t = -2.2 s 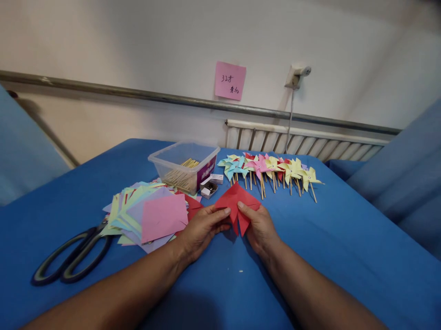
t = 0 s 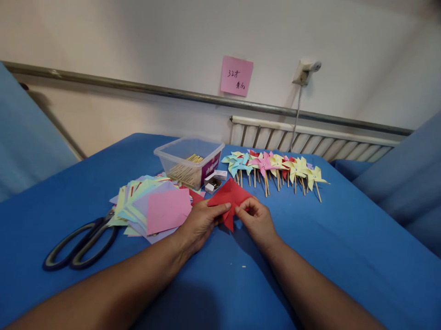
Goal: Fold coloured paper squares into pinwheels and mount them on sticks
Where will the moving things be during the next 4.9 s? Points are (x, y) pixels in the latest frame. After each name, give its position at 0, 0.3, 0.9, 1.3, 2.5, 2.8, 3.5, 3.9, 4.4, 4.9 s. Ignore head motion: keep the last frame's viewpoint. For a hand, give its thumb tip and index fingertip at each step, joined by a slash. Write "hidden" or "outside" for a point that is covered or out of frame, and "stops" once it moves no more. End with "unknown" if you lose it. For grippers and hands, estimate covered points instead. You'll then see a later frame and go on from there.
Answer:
red paper pinwheel: (230, 201) (230, 201) (234, 216) (237, 212) (224, 200) (226, 200) (228, 203) stops
left hand: (233, 205)/(231, 203) (233, 205)/(231, 203) (234, 219)/(238, 216) (235, 214)/(231, 216) (221, 198)/(223, 191) (222, 199)/(223, 193) (228, 203)/(229, 198) (230, 205)/(232, 200) stops
right hand: (236, 208)/(240, 214) (236, 207)/(241, 214) (236, 210)/(237, 201) (236, 207)/(238, 200) (234, 212)/(238, 190) (239, 215)/(232, 207) (236, 206)/(237, 212) stops

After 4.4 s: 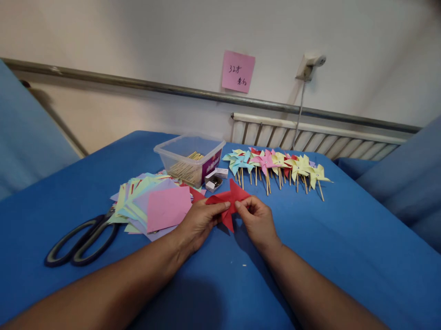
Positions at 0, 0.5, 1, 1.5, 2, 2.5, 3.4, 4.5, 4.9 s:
red paper pinwheel: (232, 201) (231, 202) (232, 222) (238, 205) (233, 208) (223, 199) (228, 203) stops
left hand: (232, 204)/(233, 199) (232, 205)/(233, 201) (233, 222)/(230, 222) (237, 209)/(236, 205) (234, 205)/(234, 203) (221, 199)/(223, 193) (230, 205)/(230, 203) (233, 207)/(232, 205) (233, 207)/(231, 207)
right hand: (237, 202)/(240, 211) (236, 203)/(240, 211) (233, 217)/(235, 203) (242, 198)/(247, 197) (237, 202)/(242, 198) (232, 215)/(229, 202) (235, 207)/(235, 212) stops

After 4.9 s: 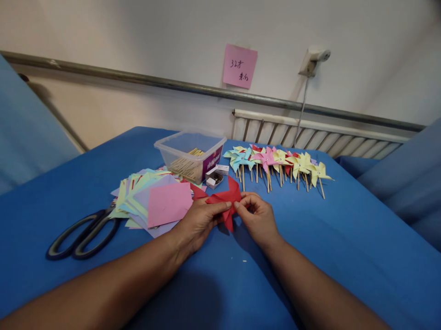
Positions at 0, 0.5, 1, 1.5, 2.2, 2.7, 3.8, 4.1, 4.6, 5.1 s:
red paper pinwheel: (231, 200) (231, 210) (234, 202) (232, 207) (224, 194) (236, 220) (240, 231) stops
left hand: (234, 204)/(232, 203) (233, 214)/(234, 211) (236, 206)/(233, 209) (234, 207)/(226, 214) (224, 195)/(221, 203) (236, 219)/(234, 220) (234, 234)/(241, 227) (235, 233)/(240, 225) (237, 234)/(241, 227) (237, 234)/(244, 228)
right hand: (236, 203)/(238, 210) (233, 208)/(237, 199) (237, 199)/(242, 196) (239, 198)/(239, 200) (230, 207)/(237, 198) (240, 196)/(240, 201) (215, 183)/(213, 183) (217, 182)/(216, 183) (217, 183)/(216, 186) (213, 186)/(211, 187)

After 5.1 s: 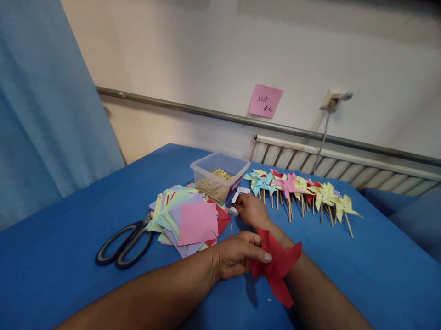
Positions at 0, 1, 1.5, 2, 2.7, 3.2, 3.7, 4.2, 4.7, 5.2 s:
red paper pinwheel: (276, 262) (276, 263) (277, 268) (278, 269) (277, 267) (277, 268) (258, 224) (255, 218) stops
left hand: (271, 263)/(275, 256) (271, 263)/(275, 257) (273, 269)/(279, 260) (273, 270)/(278, 260) (273, 270)/(279, 260) (274, 269)/(278, 259) (260, 224)/(256, 229) (260, 222)/(249, 230) stops
right hand: (238, 205)/(236, 206) (243, 215)/(243, 217) (247, 217)/(244, 216) unknown

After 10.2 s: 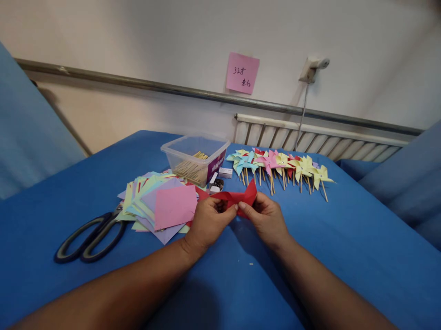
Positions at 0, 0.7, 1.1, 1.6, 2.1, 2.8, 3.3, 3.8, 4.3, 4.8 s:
red paper pinwheel: (238, 200) (239, 200) (239, 201) (240, 201) (240, 202) (245, 196) (233, 187) (228, 193) (230, 198) (230, 198)
left hand: (240, 207)/(240, 204) (240, 204)/(233, 209) (241, 204)/(232, 211) (241, 206)/(234, 209) (243, 205)/(239, 206) (242, 209)/(240, 198) (241, 206)/(239, 193) (233, 196)/(233, 203) (234, 196)/(230, 207) (234, 199)/(230, 207)
right hand: (240, 205)/(240, 203) (244, 201)/(242, 204) (240, 203)/(242, 204) (240, 204)/(242, 203) (240, 204)/(240, 203) (249, 200)/(246, 202) (241, 212)/(230, 192) (240, 210)/(234, 197) (242, 206)/(233, 200) (243, 207)/(235, 203)

